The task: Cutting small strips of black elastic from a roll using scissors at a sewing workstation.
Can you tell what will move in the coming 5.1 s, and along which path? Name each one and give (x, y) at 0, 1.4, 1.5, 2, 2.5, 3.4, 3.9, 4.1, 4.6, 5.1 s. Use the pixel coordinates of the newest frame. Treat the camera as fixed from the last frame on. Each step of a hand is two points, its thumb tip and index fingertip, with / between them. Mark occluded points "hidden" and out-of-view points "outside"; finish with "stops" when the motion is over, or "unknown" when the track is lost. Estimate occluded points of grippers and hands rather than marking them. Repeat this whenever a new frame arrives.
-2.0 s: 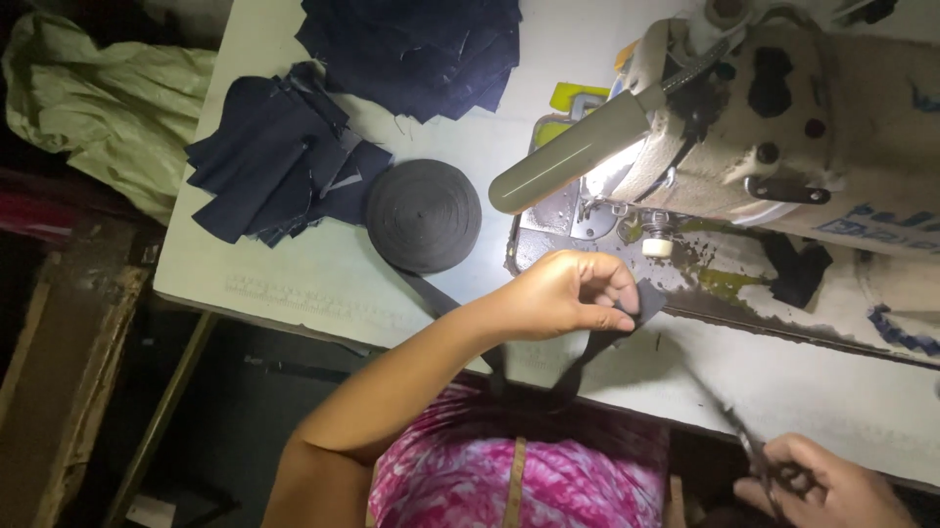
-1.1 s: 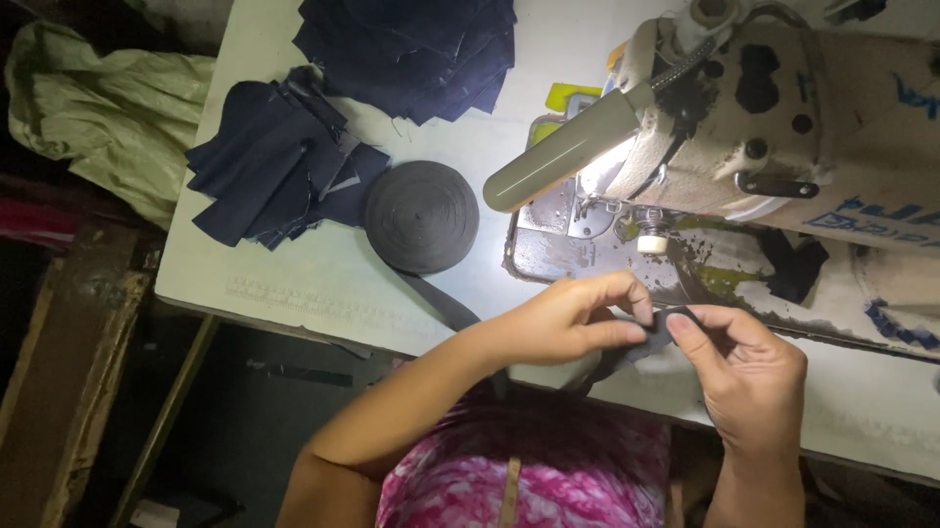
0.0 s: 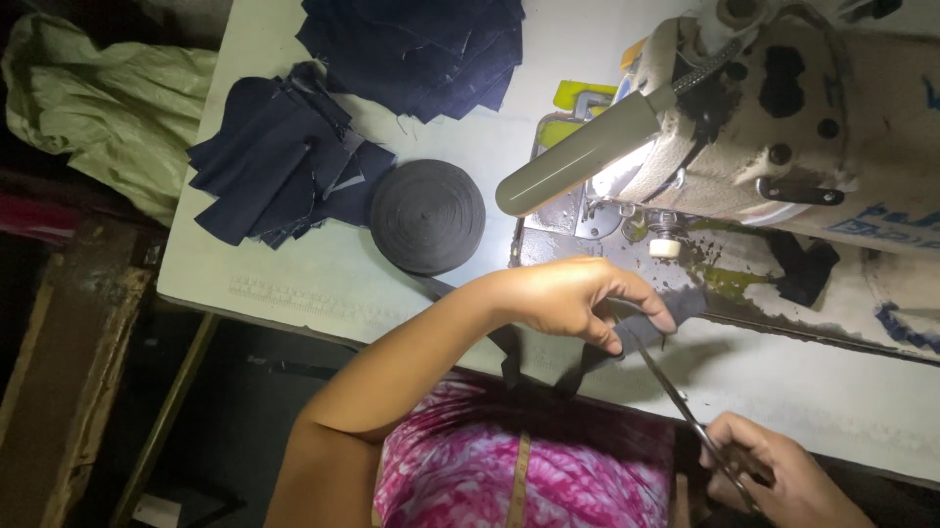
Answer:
metal scissors: (702, 434) (771, 344) (771, 344) (771, 344) (771, 344) (771, 344) (771, 344) (771, 344) (771, 344) (762, 400)
long black elastic band: (602, 345) (584, 304) (582, 303) (584, 304) (582, 303) (615, 327) (620, 321) (629, 325) (633, 328) (615, 325)
left hand: (611, 350)/(671, 329) (593, 285)/(591, 281) (585, 280)/(590, 272) (590, 284)/(588, 282) (585, 282)/(585, 278) (614, 305)/(623, 312) (629, 330)/(632, 312) (615, 340)/(592, 314) (635, 341)/(612, 317) (610, 346)/(648, 315)
right hand: (705, 470)/(712, 473) (642, 239)/(668, 245) (641, 243)/(676, 252) (659, 262)/(667, 259) (661, 267)/(666, 267) (632, 316)/(676, 292) (635, 316)/(651, 303) (662, 299)/(683, 292) (658, 304)/(679, 300) (760, 461)/(781, 444)

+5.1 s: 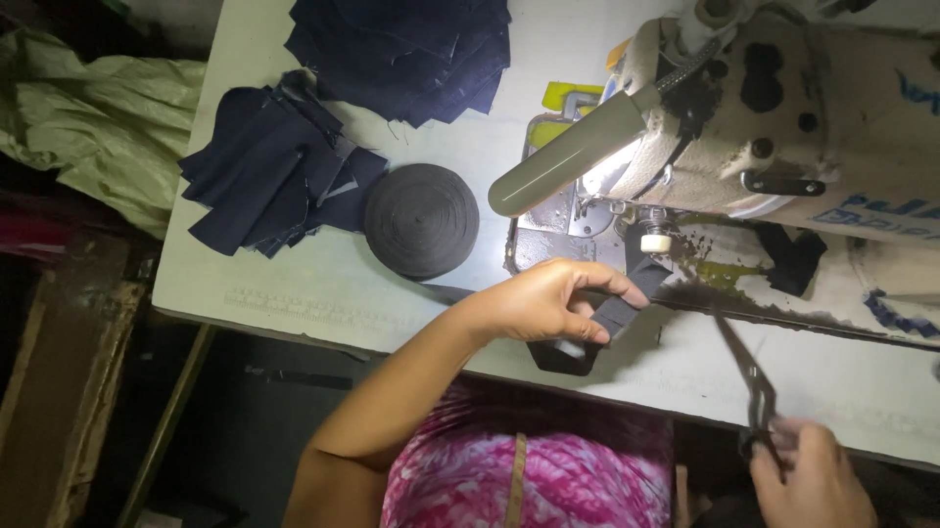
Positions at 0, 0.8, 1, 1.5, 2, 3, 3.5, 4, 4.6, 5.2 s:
metal scissors: (756, 389) (677, 428) (676, 427) (805, 364) (786, 356) stops
long black elastic band: (609, 320) (601, 353) (586, 351) (539, 341) (487, 269) (566, 284) (535, 255) (620, 344) (339, 140) (564, 320)
short black elastic strip: (637, 249) (637, 249) (637, 249) (637, 249) (633, 265) (721, 269) stops
short black elastic strip: (648, 277) (662, 326) (644, 324) (638, 284) (639, 272) (641, 252) (641, 252) (641, 252) (614, 291) (616, 403)
left hand: (604, 340)/(641, 308) (601, 367)/(659, 342) (594, 368)/(652, 333) (569, 332)/(627, 307) (587, 256)/(619, 249) (562, 299)/(570, 265) (601, 288)/(601, 281) (645, 351)/(652, 351) (392, 163)/(354, 124) (614, 280)/(636, 250)
right hand: (757, 449)/(777, 431) (692, 467)/(681, 472) (695, 496)/(703, 486) (802, 419)/(817, 409) (630, 300)/(625, 292) (693, 350)/(687, 339) (728, 353)/(720, 341) (710, 354)/(694, 339) (567, 384)/(609, 314) (645, 398)/(650, 366)

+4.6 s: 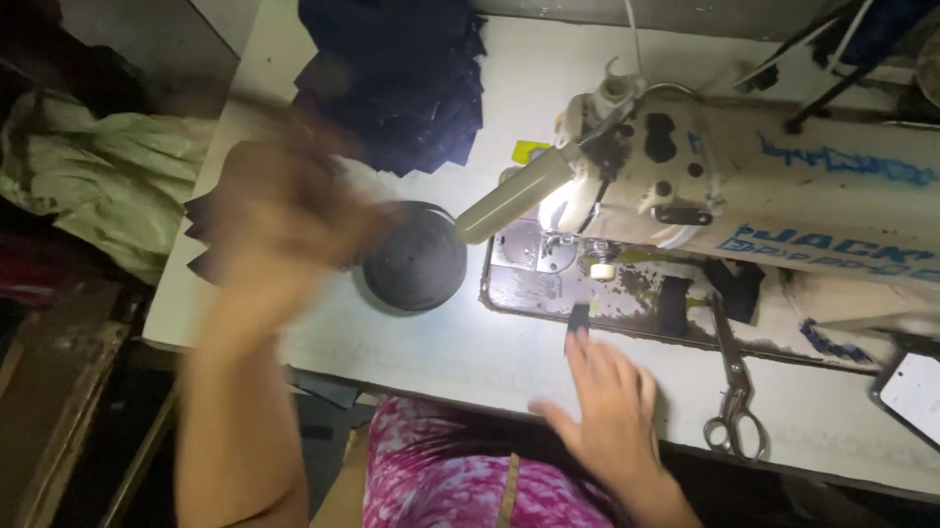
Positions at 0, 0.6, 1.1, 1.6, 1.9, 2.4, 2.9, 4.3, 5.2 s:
metal scissors: (736, 384) (736, 384) (736, 384) (736, 384) (736, 384) (736, 384) (736, 384) (736, 384) (706, 456)
long black elastic band: (331, 183) (530, 347) (544, 390) (576, 377) (587, 373) (600, 374) (591, 369) (577, 356) (608, 357)
short black elastic strip: (579, 323) (584, 430) (596, 366) (612, 346) (613, 353) (622, 352) (621, 350) (607, 319) (648, 321)
left hand: (373, 199)/(343, 168) (568, 305)/(589, 281) (577, 357)/(595, 361) (593, 355)/(587, 363) (591, 335)/(591, 362) (607, 362)/(608, 357) (598, 346)/(609, 350) (599, 332)/(614, 332) (620, 370)/(656, 331)
right hand: (534, 407)/(570, 340) (604, 417)/(608, 387) (609, 348)/(614, 336) (611, 347)/(631, 321) (618, 348)/(652, 318) (626, 342)/(658, 318) (637, 330)/(650, 326) (913, 479)/(938, 426) (723, 482)/(702, 503)

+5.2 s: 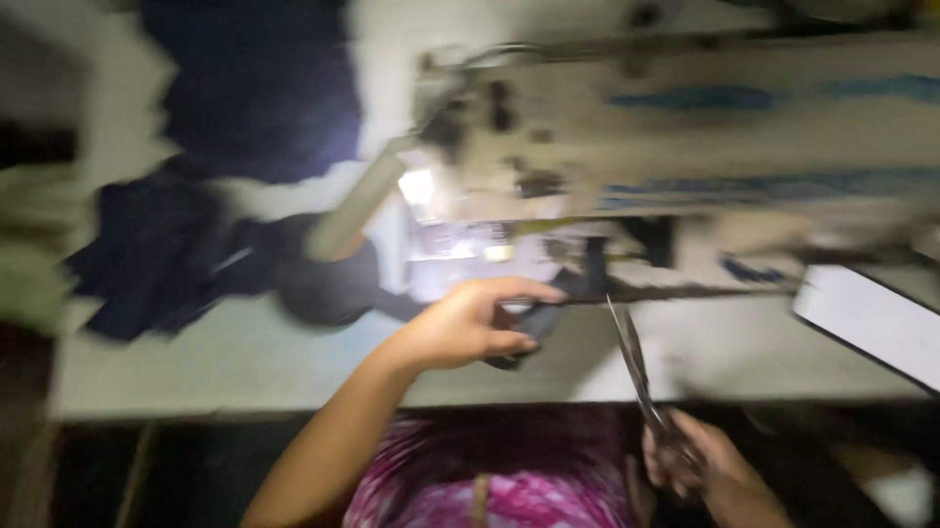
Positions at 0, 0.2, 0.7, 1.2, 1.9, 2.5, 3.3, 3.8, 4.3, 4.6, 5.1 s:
metal scissors: (649, 403) (604, 404) (597, 402) (715, 324) (693, 310) stops
long black elastic band: (529, 331) (505, 341) (484, 355) (480, 341) (489, 352) (447, 307) (421, 310) (425, 308) (421, 313) (416, 313) (440, 310)
short black elastic strip: (566, 286) (543, 293) (537, 312) (509, 288) (465, 267) (489, 246) (512, 246) (497, 277) (515, 283) (516, 282) (507, 288)
short black elastic strip: hidden hidden hidden hidden hidden hidden hidden hidden hidden (503, 275) (480, 273)
left hand: (531, 346)/(560, 299) (507, 354)/(548, 305) (491, 364)/(537, 324) (497, 316)/(522, 282) (490, 376)/(478, 349) (405, 343)/(449, 330) (427, 312)/(429, 280) (428, 311)/(434, 279) (426, 312)/(432, 282) (424, 311)/(430, 280) (438, 306)/(450, 277)
right hand: (663, 427)/(648, 451) (647, 429)/(623, 456) (613, 437)/(622, 441) (695, 366)/(741, 367) (475, 280)/(468, 265) (542, 254)/(534, 255) (536, 262)/(545, 257) (509, 301)/(510, 284) (531, 303)/(538, 273) (530, 303)/(532, 276) (522, 307)/(526, 298)

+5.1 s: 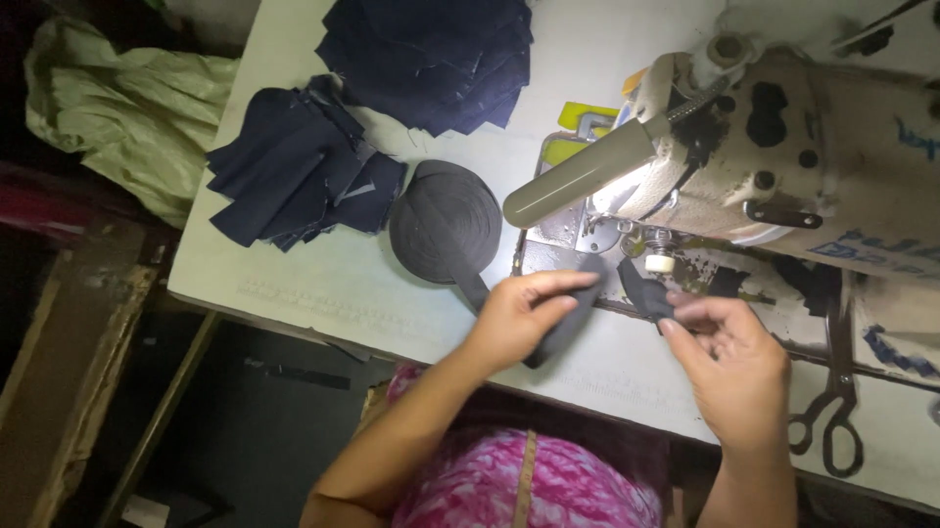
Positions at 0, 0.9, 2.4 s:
long black elastic band: (573, 305) (604, 324) (601, 328)
short black elastic strip: (656, 304) (628, 321) (617, 342)
left hand: (572, 300)/(593, 275) (609, 332)/(623, 326) (618, 349)/(602, 314)
right hand: (668, 328)/(677, 320) (629, 330)/(660, 287) (624, 331)/(637, 322)

